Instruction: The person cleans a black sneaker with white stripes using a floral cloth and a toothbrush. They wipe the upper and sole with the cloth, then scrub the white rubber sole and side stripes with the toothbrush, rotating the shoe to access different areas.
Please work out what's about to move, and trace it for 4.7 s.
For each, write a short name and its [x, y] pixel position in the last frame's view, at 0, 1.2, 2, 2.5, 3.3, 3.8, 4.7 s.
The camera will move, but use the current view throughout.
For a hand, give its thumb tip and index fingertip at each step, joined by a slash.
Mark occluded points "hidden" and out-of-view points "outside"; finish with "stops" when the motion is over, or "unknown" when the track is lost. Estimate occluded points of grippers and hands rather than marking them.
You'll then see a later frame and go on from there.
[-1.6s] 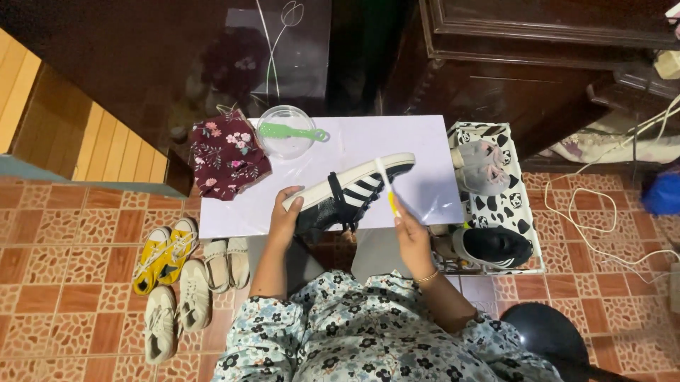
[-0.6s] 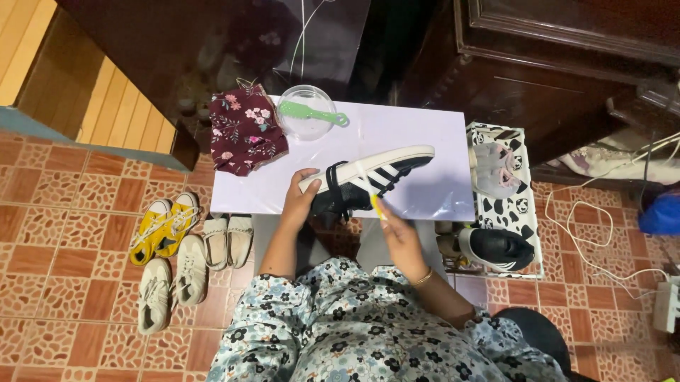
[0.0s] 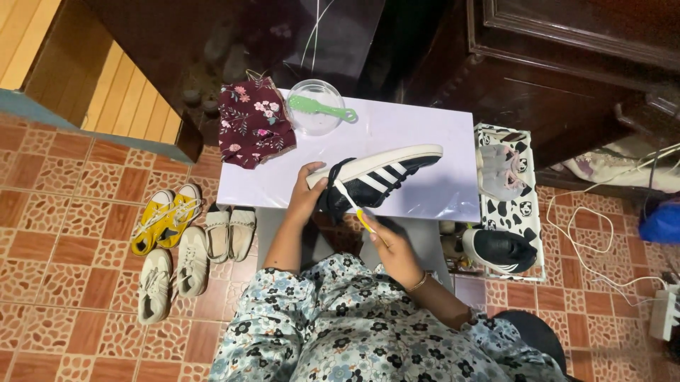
yellow and white toothbrush: [357, 210] [331, 205] [385, 191] [401, 190] [378, 209] [383, 204] [389, 199]
left hand: [327, 177]/[320, 164] [342, 195]/[317, 159] [337, 193]/[316, 160] [337, 193]/[316, 161] [335, 188]/[317, 168] [334, 183]/[316, 165] [332, 184]/[314, 166]
right hand: [372, 235]/[361, 214] [356, 230]/[338, 209] [397, 217]/[390, 194] [411, 216]/[407, 193] [391, 238]/[385, 214] [396, 230]/[388, 208] [401, 224]/[397, 200]

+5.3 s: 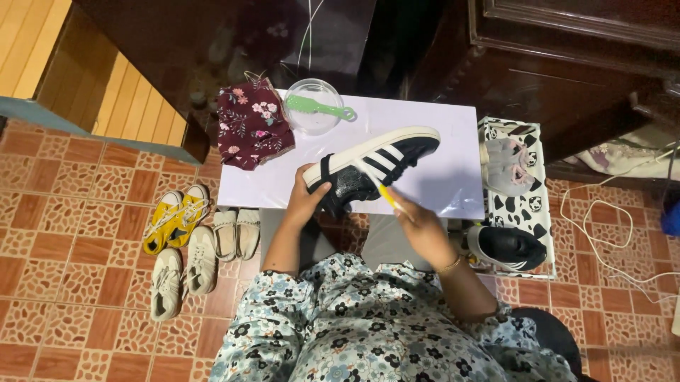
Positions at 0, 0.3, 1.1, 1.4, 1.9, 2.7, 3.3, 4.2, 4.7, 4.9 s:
yellow and white toothbrush: [382, 190] [373, 197] [416, 174] [425, 167] [411, 180] [402, 188] [441, 158] [422, 180] [416, 167] [415, 164]
left hand: [335, 184]/[316, 166] [335, 183]/[316, 167] [333, 182]/[315, 166] [329, 179]/[312, 165] [327, 177]/[311, 162] [326, 179]/[311, 164] [328, 178]/[313, 163] [318, 161]/[318, 161] [308, 161]/[319, 166] [309, 161]/[325, 173]
right hand: [393, 210]/[382, 188] [384, 220]/[375, 199] [418, 200]/[415, 179] [431, 193]/[431, 172] [417, 204]/[416, 182] [410, 216]/[408, 192] [446, 184]/[451, 160] [427, 203]/[428, 179] [426, 191]/[419, 169] [423, 188]/[417, 166]

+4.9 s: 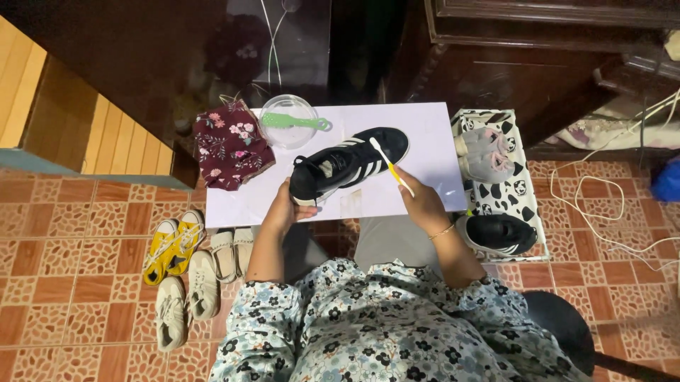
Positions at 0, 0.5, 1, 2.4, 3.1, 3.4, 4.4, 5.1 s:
yellow and white toothbrush: [391, 166] [384, 156] [410, 140] [379, 130] [311, 131] [315, 132] [420, 162] [413, 148]
left hand: [288, 175]/[307, 184] [286, 192]/[284, 178] [313, 213]/[292, 177] [315, 215]/[293, 175] [318, 210]/[293, 173] [316, 210]/[293, 174] [315, 217]/[294, 179] [315, 217]/[294, 179]
right hand: [401, 187]/[393, 167] [399, 177]/[389, 158] [418, 160]/[410, 142] [396, 150]/[389, 133] [331, 139]/[328, 133] [335, 139]/[332, 135] [428, 180]/[425, 165] [425, 169]/[420, 153]

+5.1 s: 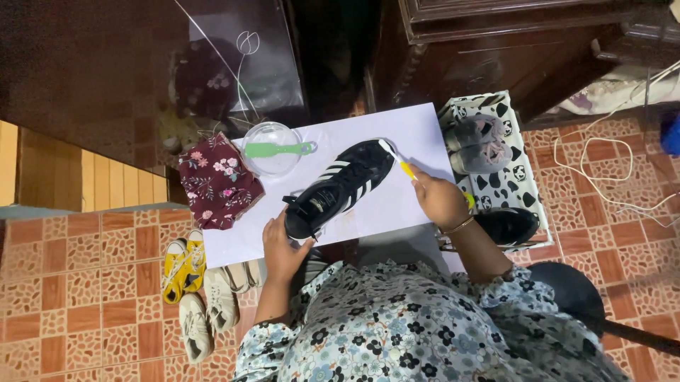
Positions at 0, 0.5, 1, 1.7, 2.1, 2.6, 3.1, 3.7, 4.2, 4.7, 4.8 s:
yellow and white toothbrush: [402, 162] [404, 160] [398, 179] [412, 178] [409, 186] [410, 191] [405, 204] [401, 199] [403, 189] [398, 189] [396, 193]
right hand: [415, 183]/[410, 166] [417, 178]/[413, 164] [413, 201]/[407, 181] [423, 200]/[419, 182] [422, 205]/[418, 187] [420, 212]/[416, 192] [419, 224]/[411, 205] [413, 220]/[408, 204] [415, 209]/[410, 191] [412, 210]/[407, 191] [410, 214]/[404, 195]

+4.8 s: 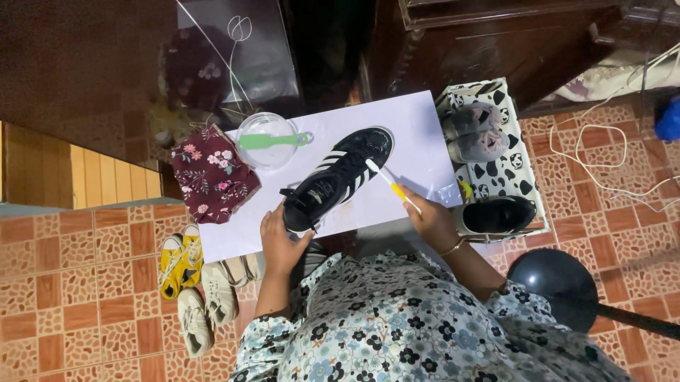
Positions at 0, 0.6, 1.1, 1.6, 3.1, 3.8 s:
yellow and white toothbrush: [393, 186] [377, 206] [377, 188] [368, 186] [358, 195] [349, 194]
left hand: [313, 234]/[286, 201] [315, 214]/[292, 206] [316, 212]/[291, 203] [303, 200]/[282, 193] [301, 203]/[282, 196] [300, 207]/[292, 195]
right hand: [407, 207]/[401, 188] [395, 221]/[385, 204] [393, 208]/[387, 188] [384, 206]/[377, 186] [376, 213]/[367, 195] [368, 213]/[358, 192]

